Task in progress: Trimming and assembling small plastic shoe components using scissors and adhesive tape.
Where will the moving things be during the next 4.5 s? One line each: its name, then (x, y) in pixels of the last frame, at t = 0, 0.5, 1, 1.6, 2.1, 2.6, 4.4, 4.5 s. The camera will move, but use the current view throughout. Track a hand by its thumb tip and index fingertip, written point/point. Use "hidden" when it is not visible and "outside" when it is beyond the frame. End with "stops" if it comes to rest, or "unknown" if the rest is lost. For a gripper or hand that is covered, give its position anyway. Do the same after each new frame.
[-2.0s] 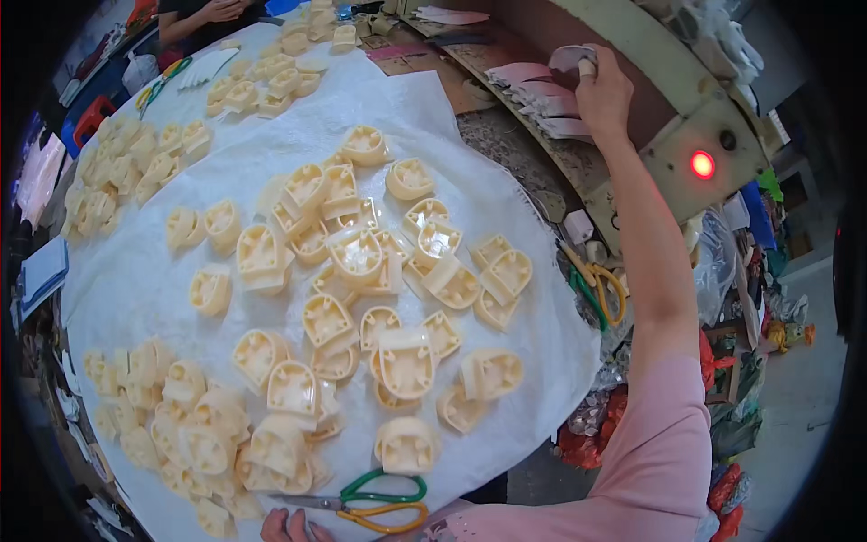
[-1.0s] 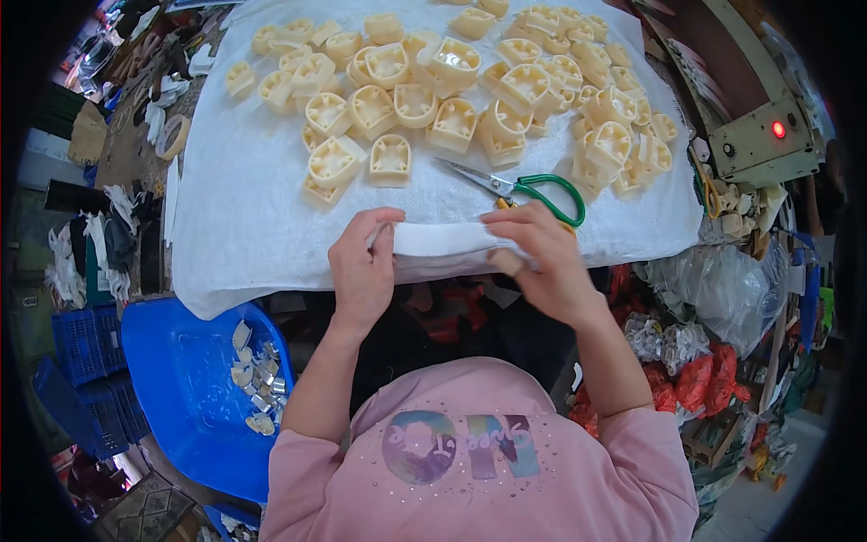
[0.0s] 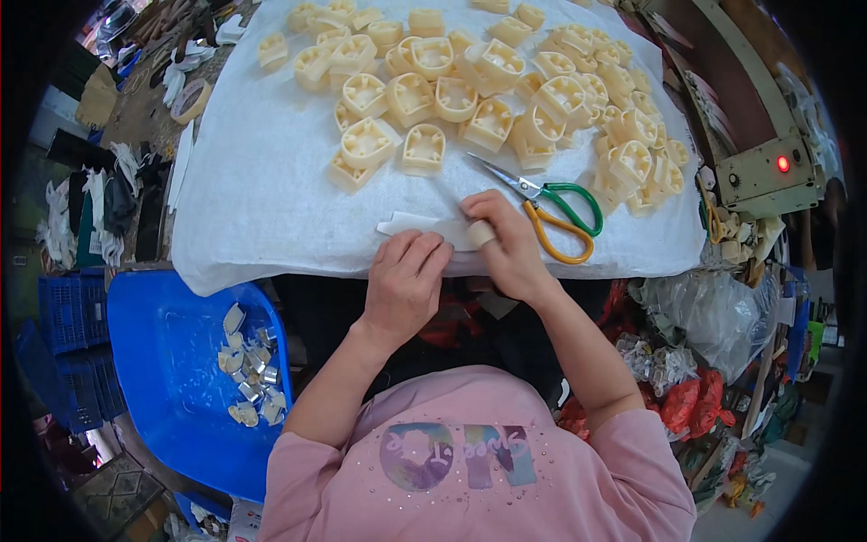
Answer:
cream plastic shoe heel: (367, 142) (367, 142) (367, 142) (408, 202) (444, 275) (518, 272) (462, 280) (463, 280)
stack of white curved strips: (425, 228) (435, 229) (450, 231) stops
white and silver curved strip: hidden hidden (357, 244) (325, 220) (386, 225) (417, 248) (431, 278) (432, 277)
left hand: (438, 266)/(450, 251) (449, 259)/(458, 233) (318, 242)/(362, 227) (295, 214)/(332, 184) (361, 211)/(409, 191) (381, 244)/(417, 223) (419, 282)/(428, 268) (421, 282)/(430, 269)
right hand: (480, 227)/(476, 215) (500, 235)/(494, 213) (427, 163)/(400, 141) (424, 217)/(425, 199) (451, 301)/(463, 259) (514, 296)/(549, 256) (486, 304)/(465, 283) (488, 305)/(465, 283)

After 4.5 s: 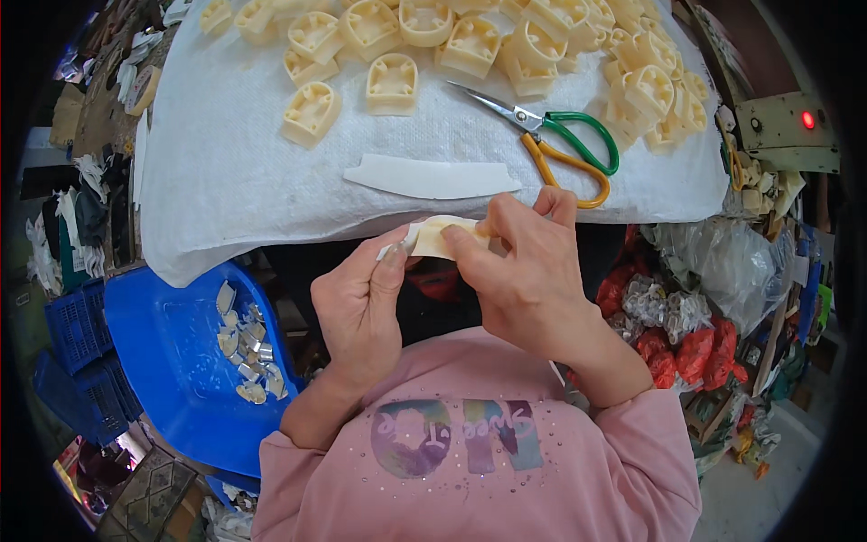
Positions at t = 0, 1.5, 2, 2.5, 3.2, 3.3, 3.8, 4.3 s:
cream plastic shoe heel: (447, 238) (457, 250) (462, 274) (454, 264) (462, 278) (466, 276) (475, 270) (469, 276)
white and silver curved strip: (410, 237) (439, 253) (442, 265) (446, 250) (474, 244) (480, 244) (468, 245) (477, 246)
left hand: (395, 246)/(408, 226) (431, 287)/(427, 260) (452, 271)/(438, 257) (465, 281)/(441, 271) (448, 303)/(448, 303) (447, 301)/(452, 304) (464, 297)/(466, 309) (456, 292)/(453, 294)
right hand: (484, 264)/(451, 242) (477, 272)/(459, 246) (486, 285)/(461, 261) (478, 276)/(453, 263) (531, 247)/(512, 230) (536, 249)/(511, 237) (517, 269)/(489, 247) (499, 272)/(481, 211)

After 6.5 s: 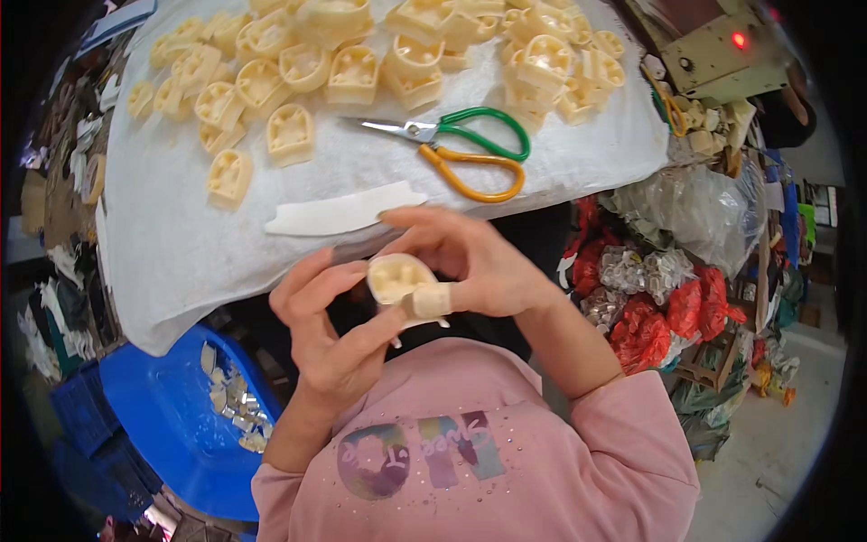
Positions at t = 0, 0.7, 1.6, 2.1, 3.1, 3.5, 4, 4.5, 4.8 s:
cream plastic shoe heel: (402, 283) (384, 300) (395, 315) (371, 292) (377, 287) (365, 279) (373, 281) (391, 304) (387, 286)
white and silver curved strip: (393, 259) (360, 275) (384, 286) (367, 258) (359, 260) (356, 281) (372, 317) (379, 332) (387, 247)
left hand: (394, 324)/(390, 313) (359, 286)/(373, 239) (359, 288)/(377, 235) (323, 269)/(355, 234) (368, 294)/(355, 236) (356, 281)/(330, 222) (400, 311)/(361, 239) (390, 310)/(381, 254) (401, 297)/(375, 256)
right hand: (413, 312)/(383, 216) (391, 331)/(381, 240) (386, 290)/(365, 285) (399, 291)/(364, 240) (380, 331)/(369, 259) (397, 297)/(396, 226) (422, 249)/(393, 237) (399, 277)/(401, 264) (408, 247)/(382, 245)

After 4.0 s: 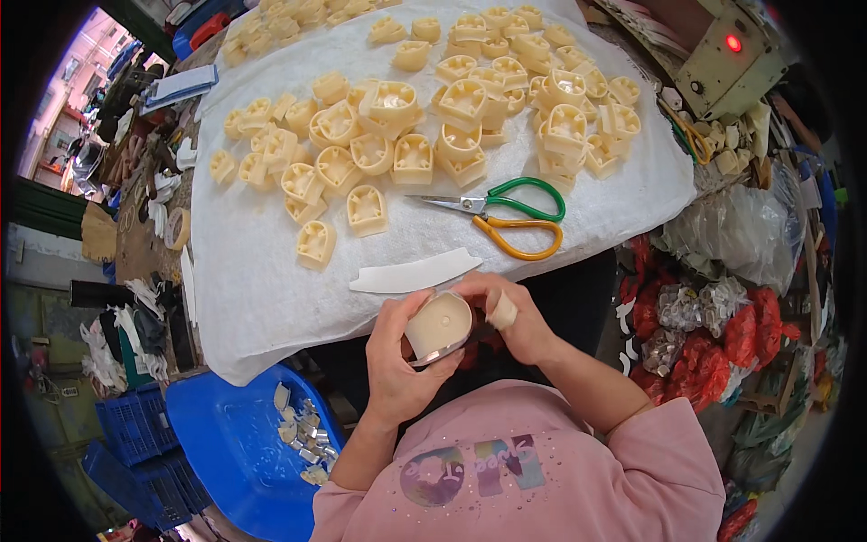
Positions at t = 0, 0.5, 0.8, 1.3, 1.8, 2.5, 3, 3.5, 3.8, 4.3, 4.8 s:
green and yellow scissors: (482, 207) (482, 207) (482, 207) (482, 207) (482, 207) (482, 207) (482, 207) (482, 207) (482, 207) (482, 207) (502, 214)
cream plastic shoe heel: (439, 327) (454, 345) (451, 331) (451, 317) (449, 319) (474, 305) (465, 327) (457, 330) (452, 319) (430, 322) (396, 321)
white and silver curved strip: (438, 355) (443, 367) (450, 300) (459, 284) (456, 286) (456, 295) (444, 314) (473, 328) (472, 308) (425, 344) (397, 342)
left hand: (462, 352)/(429, 293) (454, 351)/(445, 304) (463, 341)/(441, 306) (468, 323)/(440, 290) (460, 324)/(446, 294) (459, 364)/(426, 295) (444, 338)/(436, 332) (445, 344)/(441, 339) (452, 342)/(446, 337) (452, 357)/(424, 309) (428, 342)/(386, 290)
right hand: (477, 300)/(454, 292) (460, 323)/(462, 313) (467, 299)/(446, 298) (479, 290)/(446, 281) (462, 314)/(453, 271) (487, 272)/(465, 265) (468, 295)/(447, 302) (469, 292)/(440, 301) (466, 337)/(450, 291) (508, 267)/(491, 227) (534, 239)/(512, 199)

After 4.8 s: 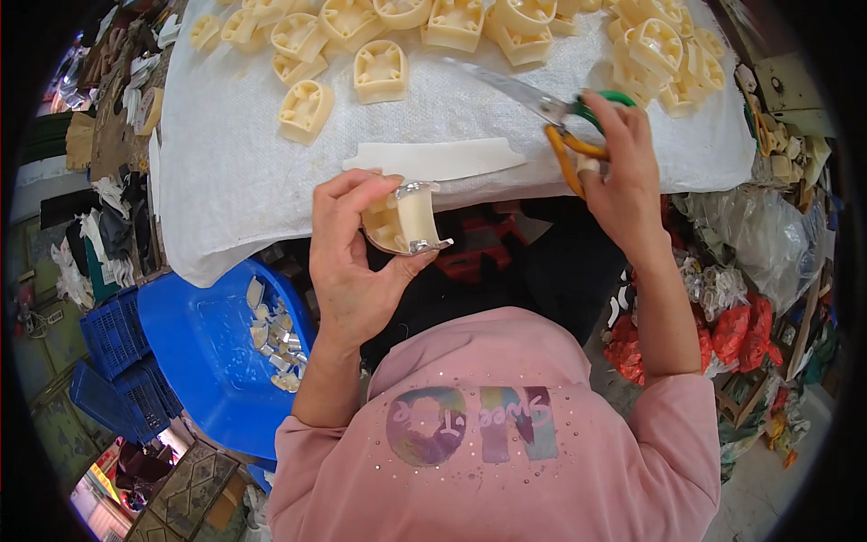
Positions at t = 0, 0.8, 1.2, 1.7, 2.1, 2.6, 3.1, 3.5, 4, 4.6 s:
green and yellow scissors: (561, 114) (504, 283) (499, 281) (502, 279) (545, 269) (561, 270) (561, 268) (571, 263) (687, 194) (677, 152)
cream plastic shoe heel: (402, 220) (392, 226) (394, 229) (404, 230) (394, 217) (409, 235) (415, 236) (410, 227) (541, 157) (542, 143)
white and silver curved strip: (400, 249) (378, 260) (382, 262) (389, 263) (386, 251) (392, 266) (398, 265) (395, 256) (530, 188) (523, 159)
left hand: (440, 253)/(395, 177) (420, 242)/(384, 193) (419, 243)/(387, 195) (429, 243)/(398, 197) (418, 249)/(388, 186) (419, 271)/(418, 198) (421, 269)/(426, 199) (424, 264)/(418, 189) (535, 189)/(548, 119) (524, 172)/(553, 114)
right hand: (590, 156)/(580, 99) (508, 331)/(491, 283) (495, 328)/(485, 283) (507, 322)/(492, 281) (533, 313)/(531, 245) (579, 295)/(565, 238) (585, 287)/(571, 240) (588, 282)/(583, 242) (681, 229)/(661, 153) (657, 165)/(653, 115)

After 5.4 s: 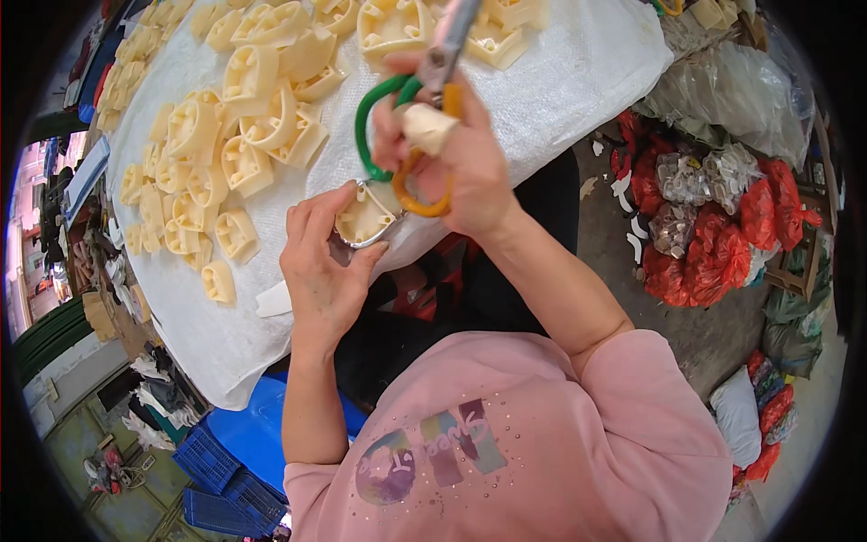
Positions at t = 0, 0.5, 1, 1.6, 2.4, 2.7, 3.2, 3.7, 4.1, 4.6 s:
green and yellow scissors: (431, 81) (452, 76) (360, 160) (342, 177) stops
cream plastic shoe heel: (367, 213) (363, 206) (263, 381) (284, 409) hidden hidden hidden hidden hidden hidden
cream plastic shoe heel: (236, 234) (236, 234) (236, 234) (236, 234) (236, 234) (236, 234) (236, 234) (232, 234) (213, 261) (279, 382)
stack of white curved strips: (302, 282) (302, 282) (302, 282) (278, 300) (274, 299) (286, 289) (261, 321) (235, 347) stops
white and silver curved strip: (355, 244) (376, 229) (273, 380) (276, 398) hidden hidden hidden hidden hidden hidden
white and silver curved strip: hidden hidden hidden hidden hidden (303, 203) (270, 277) (251, 334) (250, 339) (265, 343)
left hand: (373, 246)/(352, 188) (365, 249)/(336, 184) (278, 384)/(236, 379) (289, 403)/(269, 400) (332, 312)/(319, 301) (335, 307)/(318, 288) (310, 320)/(283, 305) (237, 350)/(238, 306) (239, 354)/(241, 309) (257, 354)/(268, 303)
right hand: (405, 117)/(383, 62) (418, 133)/(398, 56) (403, 186)/(357, 141) (318, 297)/(301, 286) (324, 281)/(315, 275) (326, 208)/(311, 201) (282, 243)/(254, 254) (277, 226)/(233, 221) (251, 256)/(208, 240) (318, 340)/(269, 366)

